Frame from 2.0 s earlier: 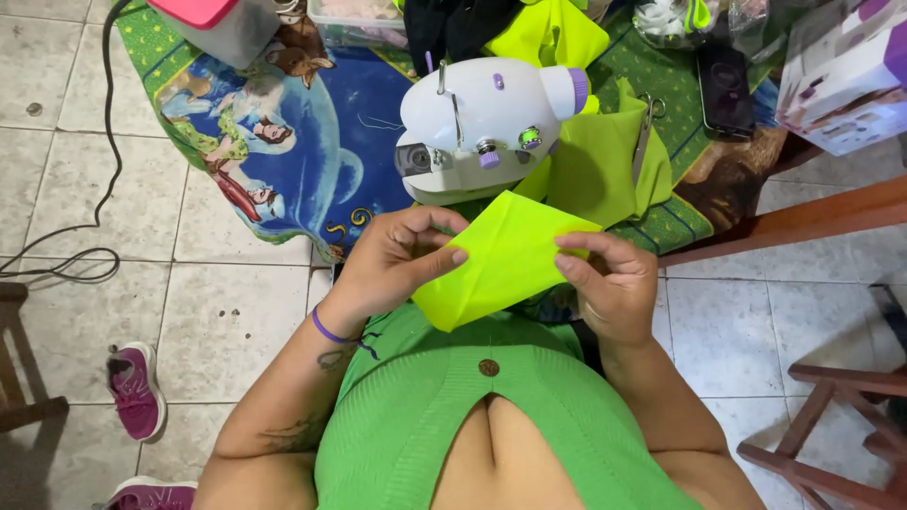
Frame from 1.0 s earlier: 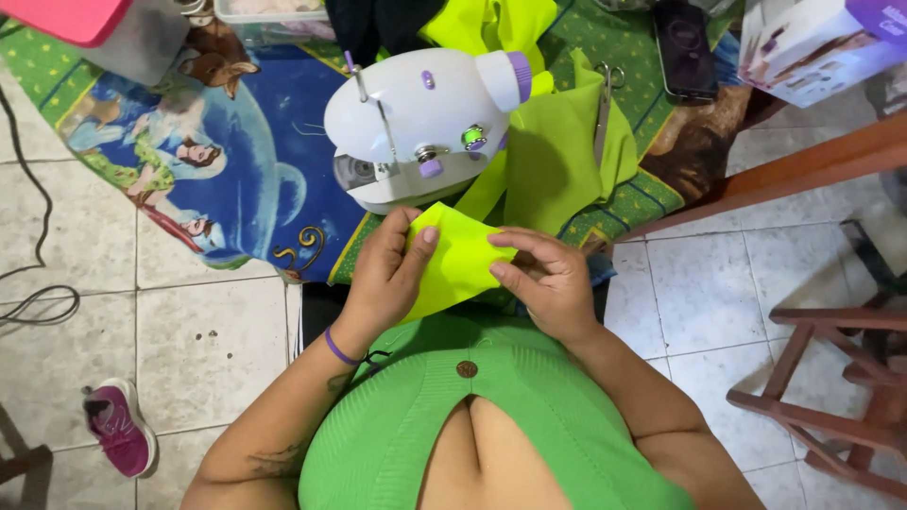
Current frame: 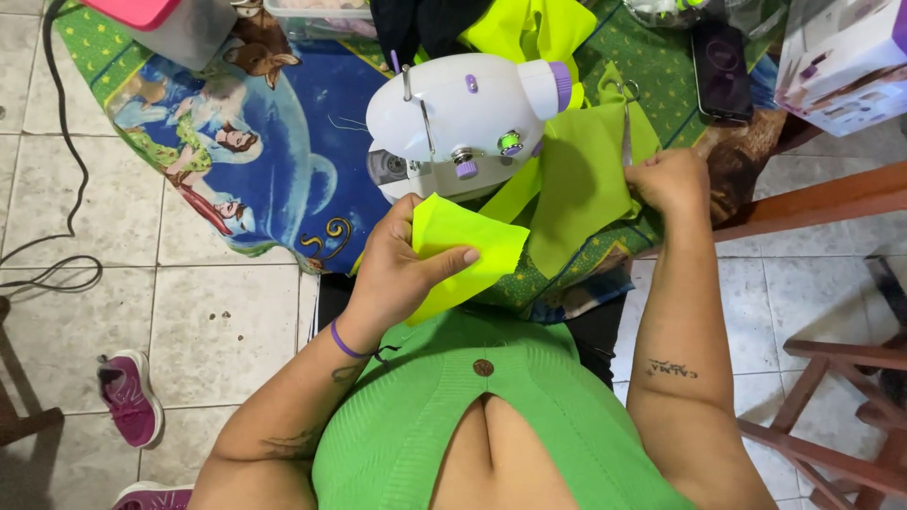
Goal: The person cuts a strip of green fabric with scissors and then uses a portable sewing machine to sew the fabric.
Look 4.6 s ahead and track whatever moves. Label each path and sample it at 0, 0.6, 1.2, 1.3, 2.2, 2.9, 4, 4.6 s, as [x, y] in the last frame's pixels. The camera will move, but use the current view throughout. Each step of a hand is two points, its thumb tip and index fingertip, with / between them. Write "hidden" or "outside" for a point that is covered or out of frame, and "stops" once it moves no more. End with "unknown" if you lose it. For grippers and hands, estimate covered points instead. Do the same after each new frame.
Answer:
neon yellow-green fabric piece: [462, 252] [447, 254] [444, 243] [437, 239] [434, 248] [476, 270] [490, 267] [512, 266]
metal scissors: [628, 130] [656, 135] [585, 328] [539, 350] [575, 302] [544, 301] [555, 297] [561, 280]
left hand: [482, 251]/[454, 220] [466, 252]/[440, 223] [458, 242]/[431, 204] [451, 238]/[426, 202] [446, 261]/[426, 221] [482, 290]/[448, 262] [495, 288]/[471, 259] [513, 282]/[496, 252]
right hand: [625, 180]/[639, 178] [673, 173]/[675, 165] [593, 318]/[574, 327] [553, 355]/[519, 335] [580, 386]/[592, 299] [561, 382]/[565, 306] [566, 377]/[566, 308] [558, 351]/[568, 297]

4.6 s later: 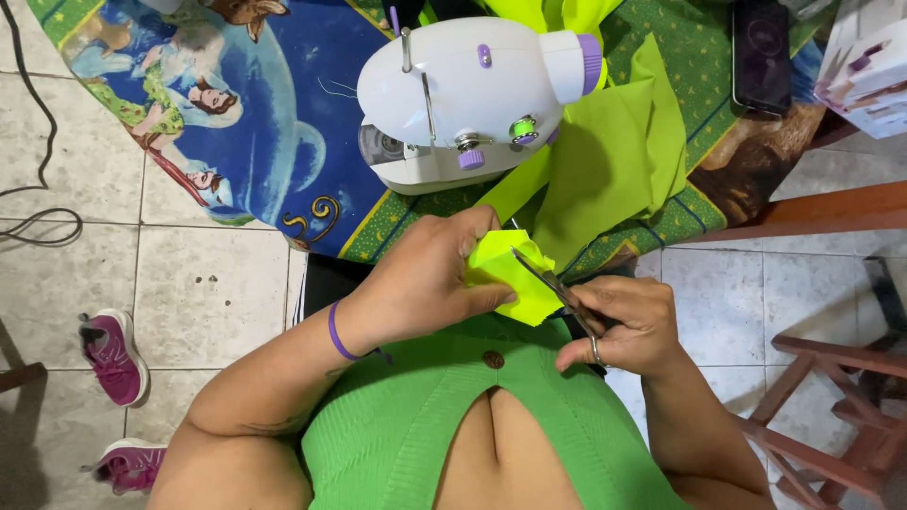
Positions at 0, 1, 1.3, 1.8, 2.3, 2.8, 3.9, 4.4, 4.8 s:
neon yellow-green fabric piece: [510, 272] [524, 249] [528, 259] [528, 256] [507, 253] [480, 283] [507, 249] [509, 223] [437, 149]
metal scissors: [564, 295] [566, 275] [563, 269] [567, 269] [626, 254] [607, 240] [732, 139] [765, 95] [632, 1]
left hand: [510, 290]/[493, 256] [520, 262]/[506, 226] [515, 273]/[509, 233] [520, 270]/[514, 230] [528, 254]/[505, 221] [464, 228]/[455, 222] [448, 289]/[459, 263] [442, 253]/[460, 193] [397, 193]/[402, 190]
right hand: [552, 361]/[568, 304] [560, 333]/[578, 297] [561, 340]/[576, 294] [557, 329]/[574, 297] [530, 314]/[577, 271] [510, 297]/[555, 283] [600, 216]/[656, 191] [619, 140]/[687, 124] [537, 58]/[591, 34]

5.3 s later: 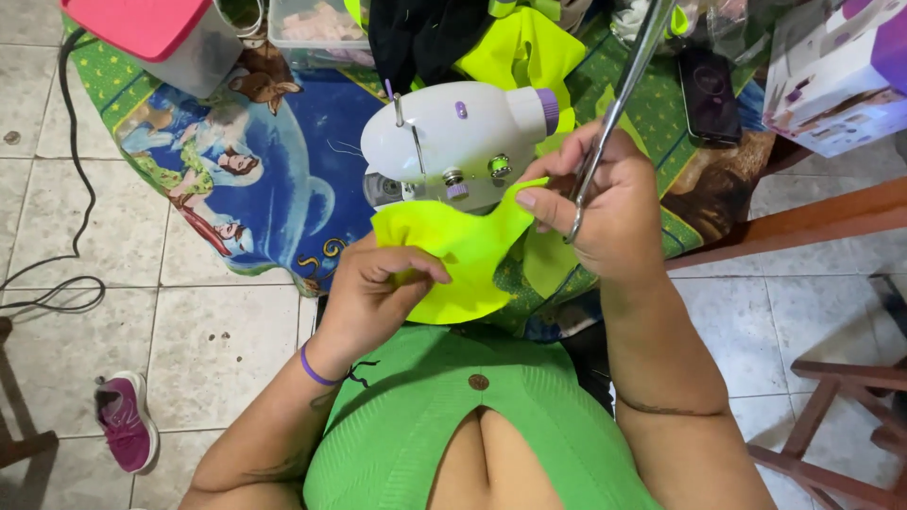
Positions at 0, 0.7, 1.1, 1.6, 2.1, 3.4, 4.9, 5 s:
neon yellow-green fabric piece: [456, 251] [403, 207] [384, 184] [418, 194] [426, 194] [462, 210] [478, 238] [478, 238]
metal scissors: [612, 120] [587, 188] [485, 315] [495, 316] [498, 308] [513, 300] stops
left hand: [431, 273]/[443, 277] [394, 248]/[382, 203] [385, 231]/[349, 172] [410, 253]/[384, 195] [418, 257]/[394, 197] [444, 268]/[436, 206] [452, 282]/[451, 228] [454, 282]/[452, 228]
right hand: [521, 192]/[555, 168] [513, 268]/[528, 216] [471, 408]/[463, 338] [473, 413]/[464, 337] [461, 396]/[471, 343] [470, 394]/[480, 340] [470, 388]/[489, 349] [471, 379]/[490, 345]

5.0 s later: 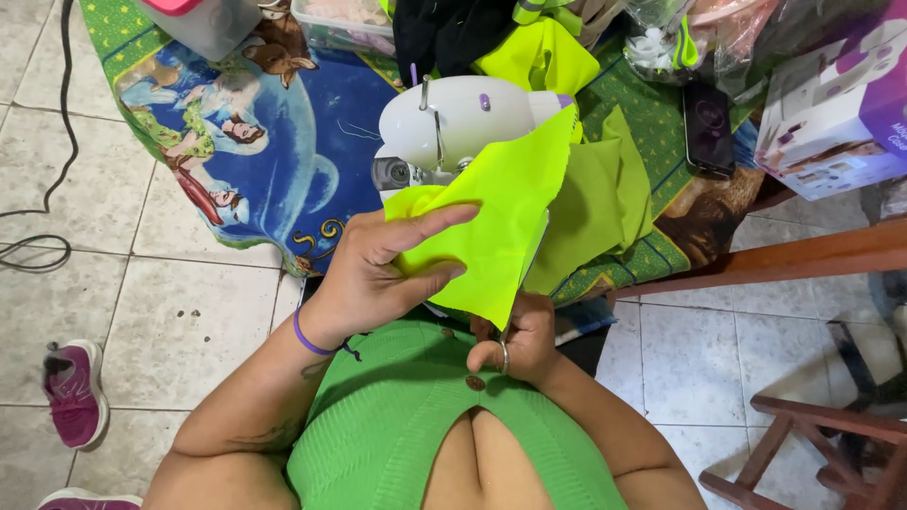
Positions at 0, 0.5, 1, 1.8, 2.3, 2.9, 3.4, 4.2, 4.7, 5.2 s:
neon yellow-green fabric piece: [489, 224] [479, 225] [484, 256] [486, 259] [489, 272] [488, 271] [488, 277] [477, 277] [459, 274] [454, 284]
metal scissors: [516, 295] [515, 280] [516, 299] [521, 284] [528, 286] [526, 280] [533, 277] [587, 249] [615, 224] [601, 245]
left hand: [459, 267]/[466, 211] [459, 270]/[464, 210] [465, 290]/[478, 234] [465, 292]/[478, 235] [461, 302]/[480, 251] [460, 302]/[477, 250] [460, 307]/[480, 257] [452, 306]/[471, 253] [440, 314]/[458, 257] [437, 321]/[450, 262]
right hand: [462, 368]/[482, 338] [449, 331]/[473, 330] [467, 359]/[480, 331] [463, 335]/[486, 343] [474, 353]/[475, 310] [466, 325]/[475, 306] [479, 339]/[480, 304] [520, 281]/[545, 278] [593, 257]/[621, 257] [527, 272]/[524, 249]

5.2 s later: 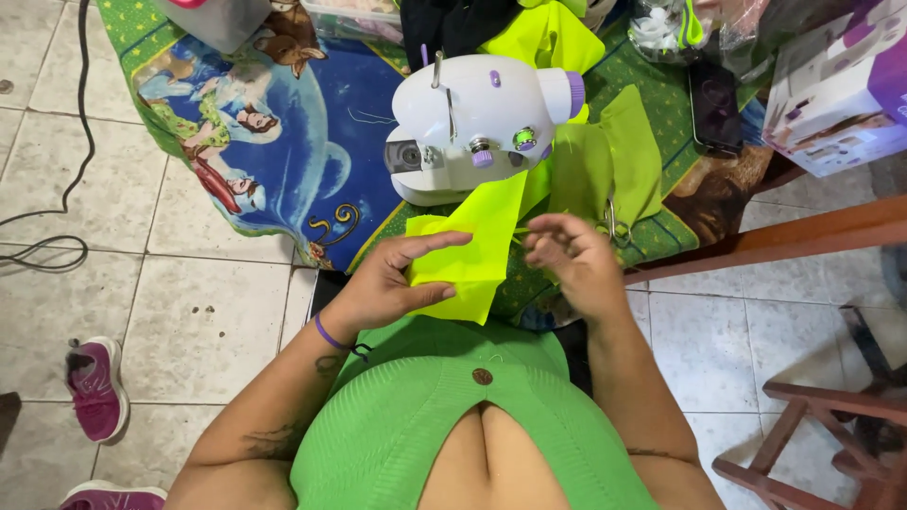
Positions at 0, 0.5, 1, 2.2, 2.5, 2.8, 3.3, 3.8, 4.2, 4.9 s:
neon yellow-green fabric piece: [468, 251] [448, 235] [454, 247] [445, 252] [438, 256] [431, 246] [429, 248] [431, 257] [434, 259] [440, 228]
left hand: [451, 288]/[463, 229] [401, 244]/[402, 200] [407, 247]/[410, 184] [411, 227]/[413, 214] [431, 232]/[433, 219] [424, 217]/[430, 206] [415, 217]/[425, 204] [408, 236]/[426, 215] [406, 247]/[429, 220] [402, 179]/[405, 156]
right hand: [538, 241]/[534, 221] [503, 248]/[507, 242] [502, 256]/[512, 237] [478, 232]/[484, 209] [439, 236]/[442, 219] [437, 223]/[436, 207] [438, 217]/[433, 208] [448, 231]/[445, 212] [457, 243]/[455, 216] [444, 170]/[434, 159]

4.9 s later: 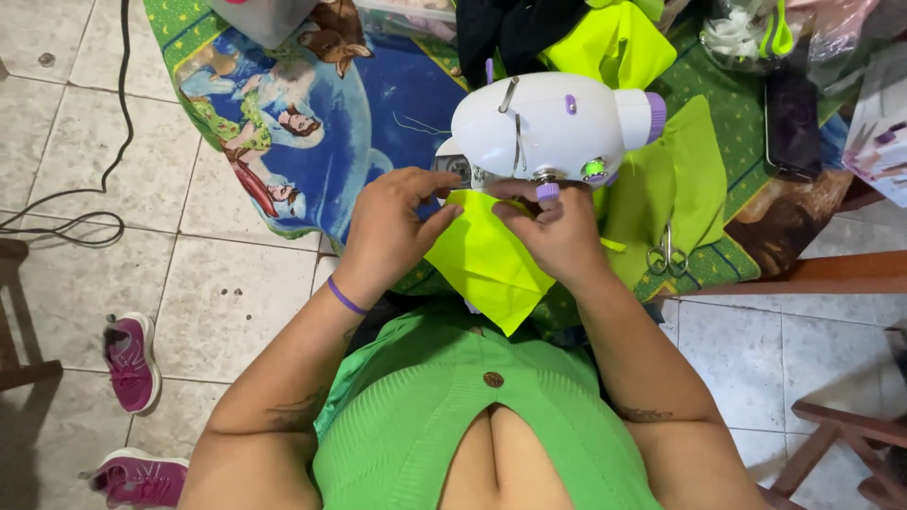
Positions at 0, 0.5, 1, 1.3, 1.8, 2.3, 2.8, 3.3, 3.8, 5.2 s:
neon yellow-green fabric piece: [492, 261] [487, 249] [487, 247] [487, 247] [486, 248] [489, 252] [472, 250] stops
left hand: [454, 207]/[459, 181] [451, 182]/[466, 172] [451, 182]/[464, 176] [448, 180]/[466, 178] [437, 182]/[463, 182] [474, 231]/[484, 205] [483, 228]/[481, 193] [472, 234]/[483, 206] [465, 233]/[481, 210] [453, 243]/[479, 208]
right hand: [500, 200]/[490, 187] [498, 182]/[485, 173] [504, 180]/[487, 173] [508, 179]/[486, 173] [511, 179]/[484, 175] [511, 188]/[481, 186] [495, 207]/[487, 203] [499, 200]/[485, 196] [501, 196]/[483, 188] [485, 188]/[476, 179]

